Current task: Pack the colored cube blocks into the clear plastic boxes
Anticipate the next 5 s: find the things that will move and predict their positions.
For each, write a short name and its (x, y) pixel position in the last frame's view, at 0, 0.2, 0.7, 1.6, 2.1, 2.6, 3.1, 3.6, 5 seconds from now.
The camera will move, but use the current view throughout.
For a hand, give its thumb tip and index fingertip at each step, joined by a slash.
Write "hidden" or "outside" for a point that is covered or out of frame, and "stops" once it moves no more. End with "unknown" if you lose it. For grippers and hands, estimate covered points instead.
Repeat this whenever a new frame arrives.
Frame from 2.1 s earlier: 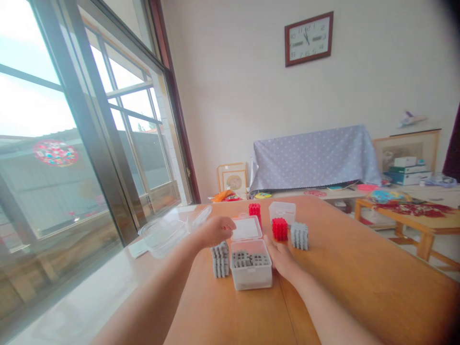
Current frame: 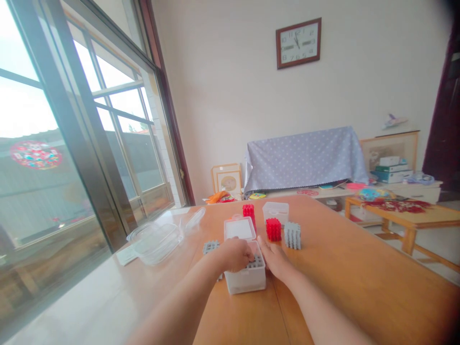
gray lattice block: (211, 245) (211, 245) (211, 245) (239, 245) (253, 257) (254, 257) (253, 258) hidden hidden
gray lattice block: hidden hidden hidden hidden (212, 248) (212, 248) (212, 248) (211, 250) (254, 257)
left hand: (249, 261)/(254, 265) (246, 259)/(252, 262) (213, 240)/(218, 232) (241, 256)/(243, 245) (253, 266)/(250, 258) (243, 257)/(251, 258) (209, 247)/(213, 238) (205, 257)/(210, 240) (248, 258)/(253, 262)

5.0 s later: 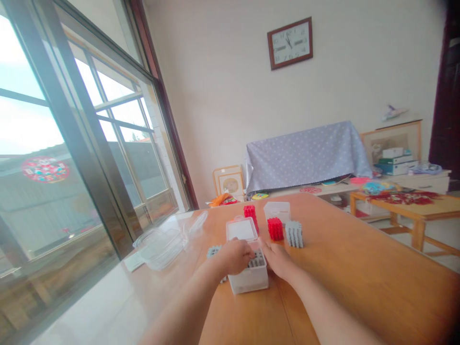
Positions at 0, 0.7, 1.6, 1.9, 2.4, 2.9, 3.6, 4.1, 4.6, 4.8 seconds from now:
gray lattice block: (214, 250) (216, 253) (236, 251) (238, 257) (240, 261) (237, 259) hidden hidden hidden hidden
gray lattice block: hidden hidden hidden hidden hidden (218, 255) (226, 246) (249, 252) (252, 254) (253, 255)
left hand: (250, 259)/(255, 263) (214, 261)/(218, 246) (237, 262)/(237, 245) (238, 264)/(240, 250) (233, 261)/(241, 264) (213, 257)/(217, 243) (225, 257)/(226, 243) (249, 259)/(251, 250) unknown
right hand: (259, 239)/(258, 257) (259, 241)/(255, 257) (259, 241)/(253, 252) (260, 240)/(252, 249) (260, 240)/(253, 253) (259, 241)/(255, 256) (259, 241)/(255, 257) (260, 240)/(252, 248) (260, 241)/(253, 251) (260, 241)/(255, 254)

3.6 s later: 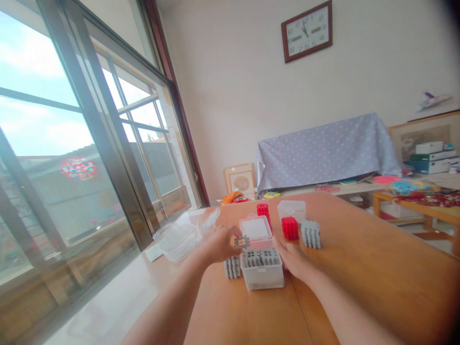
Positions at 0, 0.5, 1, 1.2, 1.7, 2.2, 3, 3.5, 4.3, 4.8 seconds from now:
gray lattice block: (241, 241) (263, 249) (267, 251) (268, 252) hidden hidden hidden hidden hidden hidden
gray lattice block: hidden hidden hidden hidden (231, 251) (238, 244) (252, 255) (252, 254) hidden hidden
gray lattice block: hidden hidden hidden hidden hidden hidden hidden (232, 252) (258, 246) (268, 253)
left hand: (239, 252)/(241, 239) (264, 256)/(266, 247) unknown
right hand: (275, 238)/(270, 254) (275, 238)/(266, 245) (275, 238)/(268, 248) (275, 238)/(269, 251) (274, 239)/(271, 256) (274, 240)/(269, 253) (275, 239)/(268, 250) (275, 239)/(271, 257) (275, 239)/(266, 248) (275, 239)/(266, 245)

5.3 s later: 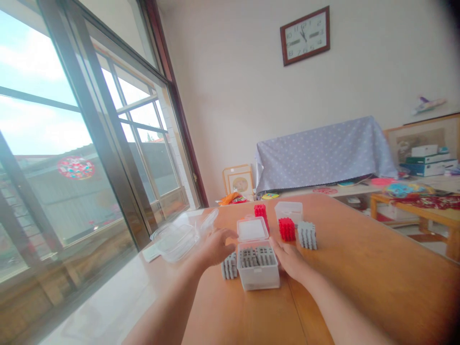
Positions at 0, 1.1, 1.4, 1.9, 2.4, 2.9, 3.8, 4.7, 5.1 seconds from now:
gray lattice block: (231, 257) (246, 252) (248, 251) (247, 252) (248, 253) hidden hidden hidden hidden
gray lattice block: hidden hidden hidden hidden (229, 257) (229, 256) (243, 241) (254, 247) (247, 253)
left hand: (232, 248)/(238, 240) (246, 260)/(246, 248) (246, 259)/(246, 246) (247, 262)/(247, 256) (227, 252)/(233, 244) (224, 264)/(227, 249) (242, 250)/(241, 238) (250, 248)/(257, 246) (213, 261)/(216, 253)
right hand: (272, 239)/(266, 254) (271, 240)/(264, 251) (271, 240)/(263, 247) (271, 239)/(265, 252) (271, 240)/(265, 253) (271, 241)/(268, 257) (270, 240)/(263, 250) (274, 237)/(272, 251) (282, 237)/(277, 244)

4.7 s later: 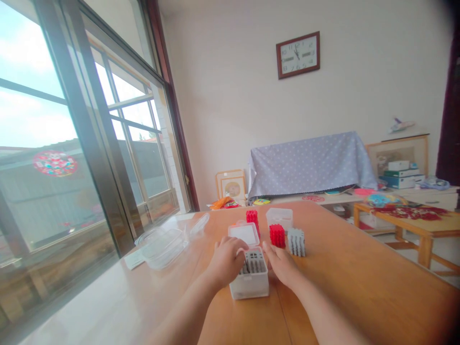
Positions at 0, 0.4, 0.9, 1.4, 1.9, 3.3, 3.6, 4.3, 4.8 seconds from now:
stack of gray lattice blocks: (218, 279) (218, 279) (214, 280) (216, 278) (216, 302) (217, 309) stops
gray lattice block: (244, 254) (237, 260) hidden hidden hidden hidden hidden hidden hidden
gray lattice block: hidden (217, 268) (217, 270) (218, 269) (217, 291) (216, 297) (214, 297) (210, 298) (235, 261)
left hand: (240, 256)/(247, 253) (202, 269)/(205, 261) (214, 297)/(211, 256) (215, 298)/(214, 257) (212, 327)/(212, 275) (211, 315)/(210, 292) unknown
right hand: (265, 244)/(262, 258) (272, 244)/(267, 251) (273, 244)/(270, 251) (272, 251)/(268, 258) (264, 251)/(264, 259) (236, 293)/(238, 302) (234, 293)/(235, 304) (219, 291)/(219, 288) (239, 261)/(238, 260)

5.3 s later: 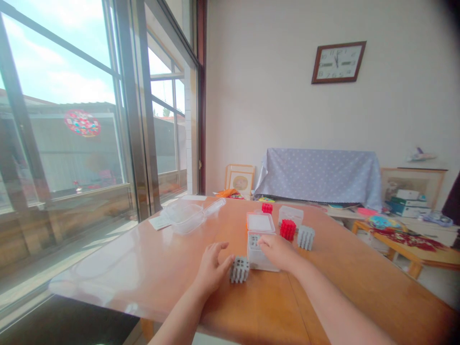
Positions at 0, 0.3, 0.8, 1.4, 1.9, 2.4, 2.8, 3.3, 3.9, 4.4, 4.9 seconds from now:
gray lattice block: (241, 263) (241, 263) (240, 262) (241, 260) (259, 240) (257, 241) stops
left hand: (232, 256)/(229, 247) (232, 257)/(230, 248) (237, 268)/(235, 253) (241, 274)/(239, 252) (237, 265)/(231, 242) (236, 261)/(232, 246) (236, 260)/(234, 250) (237, 260)/(234, 252) stops
right hand: (263, 245)/(261, 252) (262, 246)/(259, 252) (259, 244)/(256, 251) (249, 255)/(249, 260) (262, 240)/(261, 237) (264, 244)/(263, 243) (264, 246)/(258, 246) (263, 244)/(258, 243) (266, 244)/(261, 243) (263, 247)/(259, 249) (259, 245)/(255, 250)

